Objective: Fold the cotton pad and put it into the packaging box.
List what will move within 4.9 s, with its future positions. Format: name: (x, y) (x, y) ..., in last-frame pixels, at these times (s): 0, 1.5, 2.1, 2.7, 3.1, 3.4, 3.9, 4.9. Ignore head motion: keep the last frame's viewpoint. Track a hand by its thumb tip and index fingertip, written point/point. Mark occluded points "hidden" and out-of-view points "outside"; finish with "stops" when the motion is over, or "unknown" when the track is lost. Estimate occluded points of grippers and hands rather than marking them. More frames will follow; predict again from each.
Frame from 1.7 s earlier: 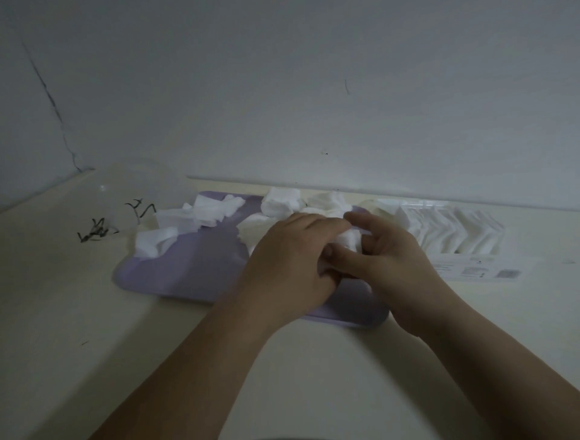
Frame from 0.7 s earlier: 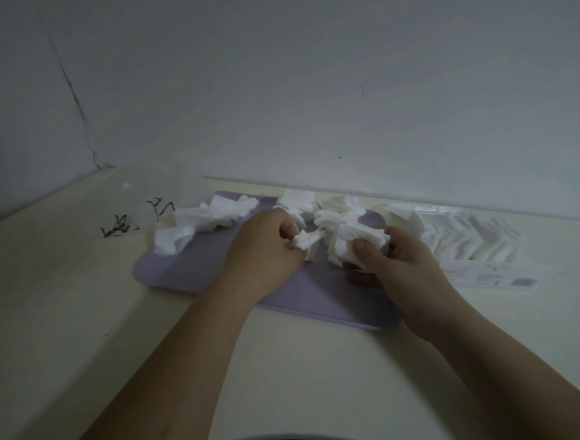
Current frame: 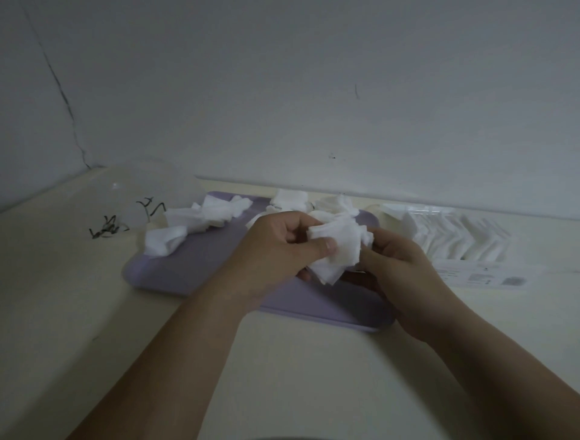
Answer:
stack of white cotton pads: (344, 238) (346, 239) (353, 238) (356, 240) (349, 243) (340, 242) (356, 234) (570, 199)
white cotton pad: (332, 254) (348, 247) hidden hidden hidden hidden hidden hidden
small wad of white cotton pads: (256, 220) (256, 220) (278, 236) (301, 236) (340, 247) (337, 248) hidden hidden
left hand: (330, 244)/(329, 236) (332, 240)/(326, 245) (265, 231)/(267, 222) (303, 243)/(292, 238) (336, 253)/(332, 232) (336, 254)/(323, 229) (357, 258)/(348, 213) (507, 218)/(520, 198)
right hand: (348, 244)/(332, 237) (352, 245)/(336, 235) (357, 234)/(359, 218) (362, 235)/(361, 220) (345, 254)/(337, 239) (346, 249)/(334, 238) (349, 251)/(355, 210) (558, 198)/(565, 202)

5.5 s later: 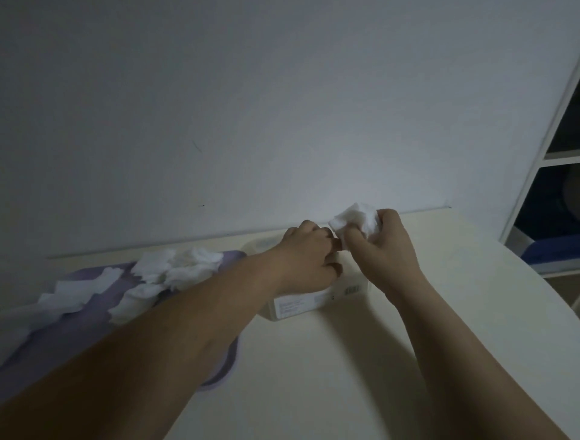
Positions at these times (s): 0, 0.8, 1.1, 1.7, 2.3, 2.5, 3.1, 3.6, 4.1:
stack of white cotton pads: (355, 221) (331, 239) (331, 243) (332, 248) (308, 256) (305, 257) hidden hidden hidden
clear plastic cotton pad box: (319, 284) (308, 286) (307, 287) (308, 287) (299, 283) (297, 283) (293, 281) (260, 280) (260, 280)
left hand: (335, 264)/(329, 266) (316, 267)/(320, 262) (315, 269)/(327, 267) (312, 268)/(322, 271) (289, 270)/(294, 268) (288, 271)/(291, 273) (275, 278)/(296, 279) (218, 301)/(240, 300) (59, 341)/(78, 317)
right hand: (346, 224)/(363, 223) (331, 250)/(339, 231) (327, 253)/(337, 238) (328, 255)/(341, 245) (331, 262)/(327, 269) (329, 261)/(327, 271) (305, 263)/(304, 265) (268, 264)/(274, 270) (111, 310)/(143, 262)

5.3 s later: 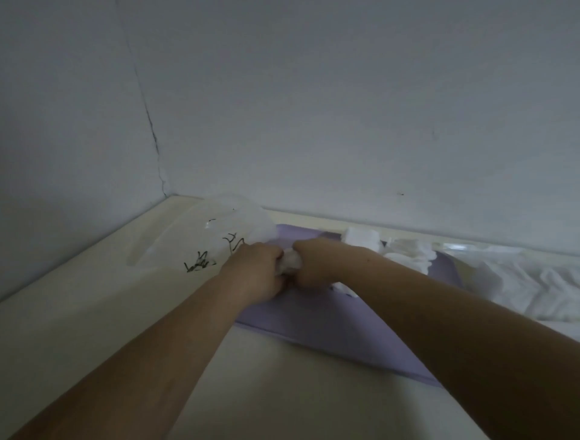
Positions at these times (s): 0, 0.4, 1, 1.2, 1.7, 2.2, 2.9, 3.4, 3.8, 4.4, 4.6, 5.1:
small stack of white cotton pads: (286, 262) (353, 276) (349, 242) (369, 252) (375, 265) (373, 254) (365, 256) (386, 273) (388, 268) (386, 265) (386, 261) (392, 269)
loose bunch of white cotton pads: (294, 259) (372, 285) (402, 318) stops
bundle of white cotton pads: (410, 254) (410, 261) (410, 272) (409, 272) (415, 262) (420, 249) (417, 255) (416, 269) (416, 266) (406, 261) (405, 259) (414, 263)
left hand: (288, 274)/(278, 266) (334, 289)/(345, 278) (344, 259)/(345, 258) (366, 271)/(368, 264) (369, 274)/(372, 271) (375, 272)/(383, 261) (363, 253)/(373, 253) (395, 275)/(393, 271) (392, 268)/(385, 243) (387, 266)/(377, 267) (380, 264)/(376, 265) (394, 271)/(383, 245)
right hand: (293, 274)/(293, 265) (382, 265)/(378, 234) (419, 262)/(418, 265) (430, 249)/(423, 249) (417, 259)/(412, 266) (433, 238)/(407, 244) (425, 252)/(411, 257) (411, 267)/(399, 274) (420, 258)/(406, 265) (409, 267)/(395, 264) (410, 268)/(395, 265) (430, 247)/(407, 263)

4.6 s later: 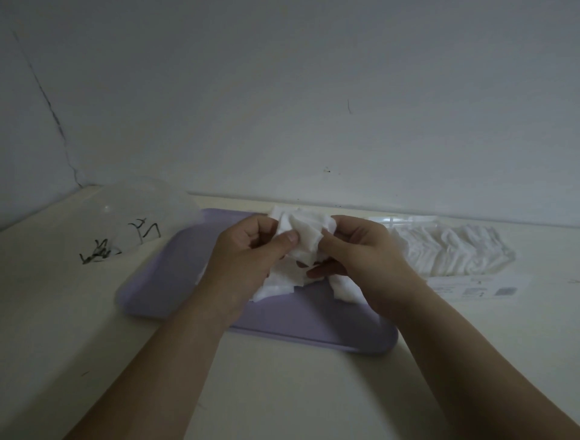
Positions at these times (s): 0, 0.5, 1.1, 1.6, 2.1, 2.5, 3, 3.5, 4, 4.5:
folded white cotton pad: (204, 273) (204, 273) (204, 273) (204, 273) (204, 273) (204, 273) (231, 271) (232, 218) (294, 237) hidden
small stack of white cotton pads: (302, 234) (308, 242) (285, 246) (295, 240) (294, 239) (298, 237) hidden hidden hidden hidden
loose bunch of white cotton pads: (279, 281) (279, 281) (279, 281) (279, 281) (279, 281) (279, 281) (279, 281) (279, 281) (279, 281) (281, 269)
bundle of white cotton pads: (315, 230) (324, 233) (330, 228) (328, 225) (305, 237) (302, 237) (312, 243) (316, 239) (308, 238) (324, 234)
left hand: (289, 236)/(288, 238) (302, 242)/(291, 217) (296, 244)/(294, 234) (300, 223)/(296, 231) (300, 227)/(288, 235) (293, 213)/(297, 218) (227, 272)/(217, 257) (233, 222)/(232, 217) (285, 232)/(285, 236) (272, 238)/(258, 257)
right hand: (319, 238)/(306, 237) (338, 215)/(320, 233) (349, 206)/(326, 222) (316, 237)/(319, 228) (311, 243)/(287, 238) (306, 242)/(286, 234) (308, 245)/(307, 245) (312, 238)/(310, 239) (301, 236)/(287, 232) (321, 230)/(318, 230)

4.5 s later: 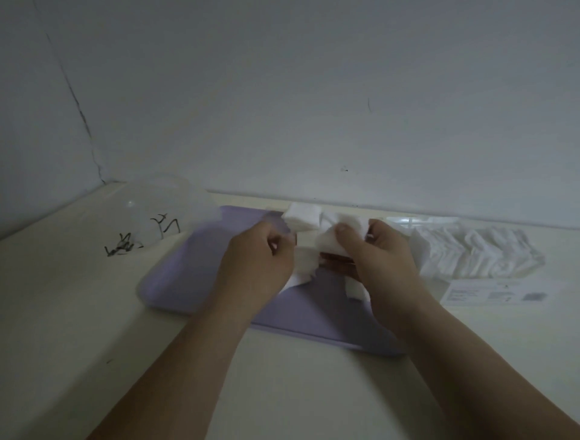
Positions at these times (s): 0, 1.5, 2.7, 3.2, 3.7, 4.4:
loose bunch of white cotton pads: (302, 266) (319, 251) (307, 231) (314, 244) (330, 252) hidden
bundle of white cotton pads: (343, 233) (330, 245) (348, 239) (326, 242) (333, 249) (309, 264)
left hand: (290, 235)/(276, 255) (296, 217)/(311, 241) (304, 236)/(304, 224) (315, 250)/(297, 229) (341, 273)/(332, 227) (314, 291)/(302, 265)
right hand: (340, 229)/(337, 229) (316, 245)/(300, 236) (334, 238)/(331, 234) (335, 217)/(304, 226) (336, 230)/(320, 232) (317, 241)/(315, 240)

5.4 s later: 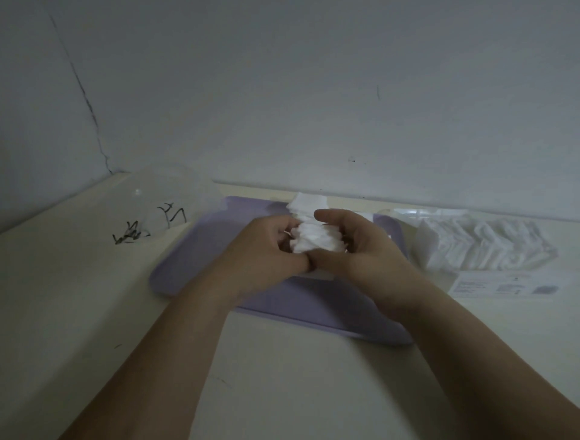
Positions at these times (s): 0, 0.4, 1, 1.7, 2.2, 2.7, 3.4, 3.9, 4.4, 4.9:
bundle of white cotton pads: (317, 240) (316, 254) (333, 236) (321, 238) (318, 234) (386, 210) (357, 221) (345, 215) (337, 231) (339, 225)
white cotton pad: hidden (306, 272) (282, 271) (315, 245) (314, 242) hidden hidden hidden hidden hidden
creased white cotton pad: hidden hidden hidden hidden hidden (379, 274) (335, 276) (333, 231) (328, 244) (330, 236)
left hand: (314, 265)/(318, 241) (278, 263)/(283, 261) (285, 267)/(281, 266) (321, 246)/(304, 237) (314, 236)/(286, 233) (350, 263)/(361, 264) (332, 281)/(333, 261) (334, 230)/(342, 222) (323, 247)/(318, 238) (318, 231)/(303, 217)
right hand: (309, 258)/(316, 220) (310, 257)/(308, 236) (330, 240)/(337, 214) (332, 245)/(326, 219) (314, 248)/(322, 223) (387, 212)/(396, 192) (355, 222)/(364, 208) (337, 234)/(344, 207) (341, 241)/(332, 211) (338, 225)/(343, 208)

